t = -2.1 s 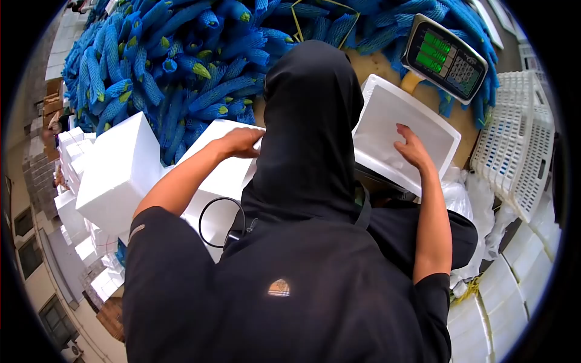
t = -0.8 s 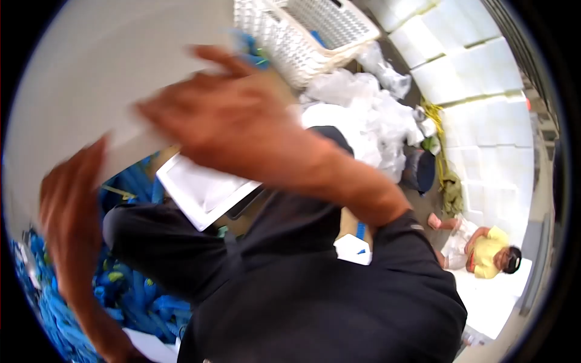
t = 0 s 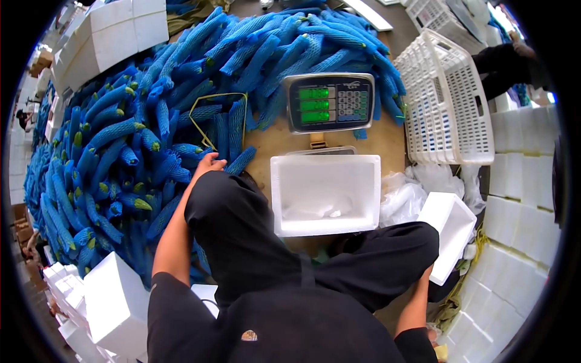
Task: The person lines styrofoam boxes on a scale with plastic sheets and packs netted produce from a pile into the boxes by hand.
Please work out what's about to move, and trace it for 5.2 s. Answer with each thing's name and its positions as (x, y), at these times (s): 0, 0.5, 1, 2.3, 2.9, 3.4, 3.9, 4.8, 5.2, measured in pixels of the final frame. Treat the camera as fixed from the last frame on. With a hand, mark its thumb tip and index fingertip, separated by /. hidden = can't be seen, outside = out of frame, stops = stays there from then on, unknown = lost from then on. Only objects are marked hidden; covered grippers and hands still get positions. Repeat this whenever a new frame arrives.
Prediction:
white styrofoam box: (445, 234) (437, 221) (442, 216) stops
gourd in blue netting: (221, 134) (221, 130) (210, 120) (314, 174) (324, 172) stops
gourd in blue netting: (237, 127) (237, 127) (237, 127) (208, 161) (231, 140) (276, 165) (319, 188) stops
gourd in blue netting: (240, 162) (240, 162) (240, 162) (240, 162) (240, 162) (240, 162) (234, 166) (229, 144) (284, 121)
yellow strap: (216, 96) (216, 96) (216, 96) (190, 133) (230, 92) (239, 81) (253, 111) stops
left hand: (226, 161)/(218, 154) (234, 129)/(215, 122) (211, 110)/(209, 104) (212, 162)/(193, 155) (241, 148)/(229, 135) (228, 112)/(219, 81) (235, 183)/(224, 169) (226, 172)/(220, 157) (202, 142)/(224, 115)
right hand: (423, 249)/(426, 245) (444, 189)/(445, 179) (233, 142)/(240, 109) (323, 180)/(320, 171) (271, 180)/(274, 157) (277, 197)/(282, 160) (327, 196)/(320, 177) (301, 197)/(306, 188) (275, 133)/(291, 117)

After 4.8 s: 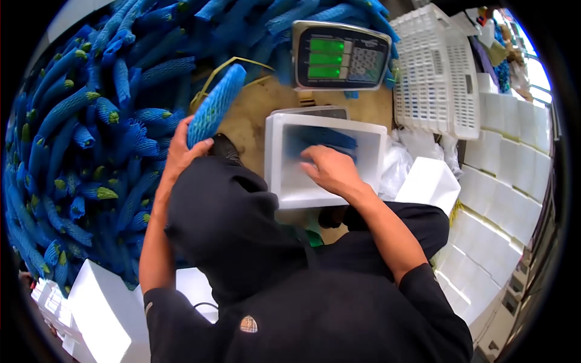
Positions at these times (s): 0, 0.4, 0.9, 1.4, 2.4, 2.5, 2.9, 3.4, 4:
gourd in blue netting: (215, 104) (360, 85) (319, 152) (310, 147) (303, 132) (303, 132) (303, 132) hidden hidden
pair of gourds in blue netting: hidden hidden hidden (156, 124) (143, 94) (139, 93) (168, 52) (331, 146) (313, 166)
left hand: (210, 141)/(199, 121) (201, 103)/(231, 60) (168, 175)/(155, 168) (165, 129)/(165, 102) (158, 97)/(147, 93) (148, 80)/(135, 81) outside (341, 85)/(324, 67) (236, 114)/(239, 115)
right hand: (304, 167)/(308, 155) (328, 93)/(337, 72) (326, 155)/(324, 133) (297, 166)/(292, 146) (248, 137)/(245, 112) (221, 133)/(224, 96) (200, 98)/(203, 47) (346, 173)/(319, 129) (323, 183)/(321, 162)

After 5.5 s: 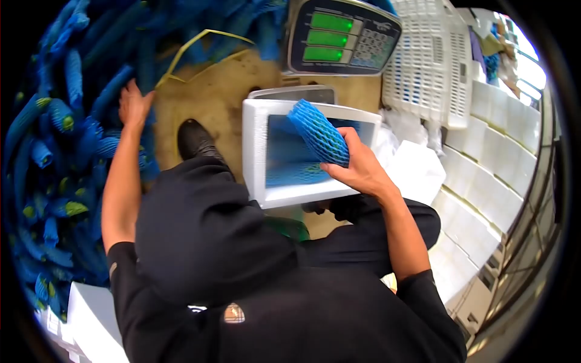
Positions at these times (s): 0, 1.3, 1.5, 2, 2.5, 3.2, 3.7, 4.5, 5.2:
pair of gourds in blue netting: (310, 145) (308, 166) (303, 162) (376, 272) hidden hidden hidden hidden hidden
gourd in blue netting: (141, 91) (151, 116) (140, 112) (396, 244) (316, 168) hidden hidden hidden hidden
gourd in blue netting: hidden hidden hidden hidden hidden (106, 204) (107, 201) (165, 295) (165, 296)
left hand: (153, 91)/(133, 78) (154, 153)/(145, 143) (150, 146)/(145, 136) outside/(462, 116) (152, 179)/(152, 170) (118, 209)/(101, 203) (115, 212)/(97, 209) (94, 257)/(75, 220) (112, 216)/(95, 207)
right hand: (325, 167)/(334, 135) (314, 149)/(320, 138) (309, 146)/(314, 137) (451, 245)/(433, 89) (310, 178)/(308, 157) (312, 183)/(312, 157) (302, 190)/(298, 162) (155, 321)/(116, 299) (161, 323)/(121, 301)

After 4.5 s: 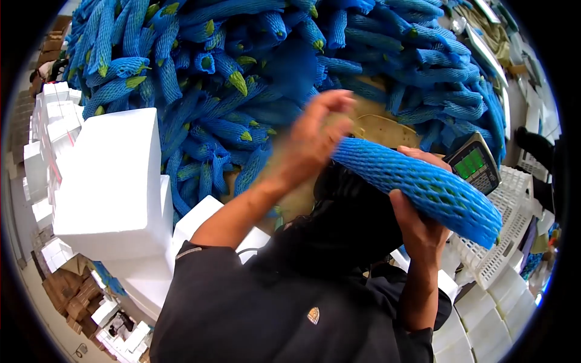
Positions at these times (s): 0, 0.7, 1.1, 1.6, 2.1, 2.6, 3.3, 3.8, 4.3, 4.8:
gourd in blue netting: (413, 186) (404, 186) (400, 189) (483, 214) (433, 224) (427, 221) (432, 225) stops
gourd in blue netting: hidden (262, 110) (223, 160) (252, 134) (293, 117) (405, 113) (441, 229) (420, 228) (405, 238) (401, 243)
gourd in blue netting: hidden hidden (215, 168) (241, 125) (286, 127) (417, 183) (483, 198) (480, 196) (477, 207) (470, 220)
left hand: (349, 123)/(344, 93) (257, 122)/(253, 102) (239, 168)/(234, 154) (240, 143)/(241, 124) (297, 140)/(297, 120) (387, 208)/(423, 150) (500, 186)/(496, 174) (501, 181)/(494, 167) (500, 197)/(493, 183) (491, 215)/(485, 202)
right hand: (389, 193)/(411, 156) (382, 200)/(411, 160) (385, 203)/(414, 163) (496, 236)/(505, 194) (427, 226)/(436, 215) (416, 214)/(427, 206) (431, 235)/(445, 220) (410, 225)/(426, 209) (397, 246)/(405, 228) (392, 242)/(405, 229)

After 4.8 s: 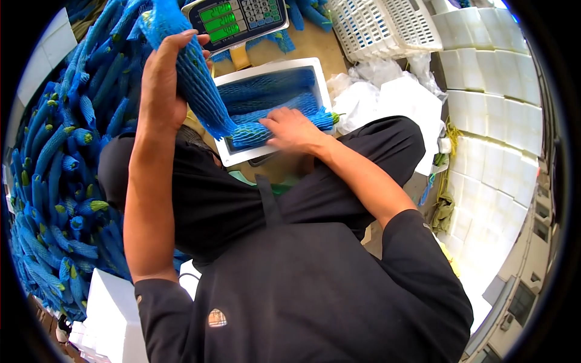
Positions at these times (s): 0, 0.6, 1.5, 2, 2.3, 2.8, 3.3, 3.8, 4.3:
gourd in blue netting: (281, 130) (289, 136) (270, 129) (274, 119) (251, 51) (217, 56) (103, 109) (396, 103) (402, 186)
gourd in blue netting: (191, 68) (291, 75) (326, 98) (346, 104) (292, 88) (275, 132) stops
left hand: (186, 34)/(197, 33) (303, 42)/(307, 56) (288, 151)/(292, 127) (316, 118)/(302, 109) (271, 7)/(266, 18) (216, 12)/(225, 16) (23, 111)/(71, 46) (199, 58)/(201, 40) (163, 57)/(164, 55)
right hand: (270, 142)/(262, 121) (311, 90)/(291, 83) (324, 123)/(334, 115) (340, 112)/(343, 106) (306, 117)/(311, 99) (274, 138)/(275, 128) (247, 120)/(242, 98) (412, 197)/(415, 160) (400, 201)/(403, 193)

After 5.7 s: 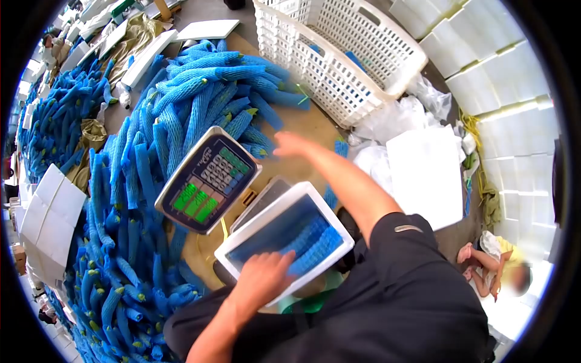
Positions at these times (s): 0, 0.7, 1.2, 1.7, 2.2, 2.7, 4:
gourd in blue netting: (259, 139) (272, 143) (268, 151) (316, 263) (305, 268) (291, 245) (269, 271)
gourd in blue netting: hidden (248, 152) (254, 157) (260, 162) (266, 156) (321, 150) (287, 275)
left hand: (293, 277)/(292, 255) (297, 258)/(296, 234) (302, 255)/(272, 203) (306, 293)/(301, 271) (305, 290)/(295, 268) (288, 262)/(282, 237) (272, 302)/(262, 298)
right hand: (276, 150)/(275, 139) (272, 144)/(279, 148) (310, 226)/(293, 204) (274, 174)/(275, 163) (270, 167)/(274, 155) (354, 163)/(359, 146) (321, 256)/(307, 236)

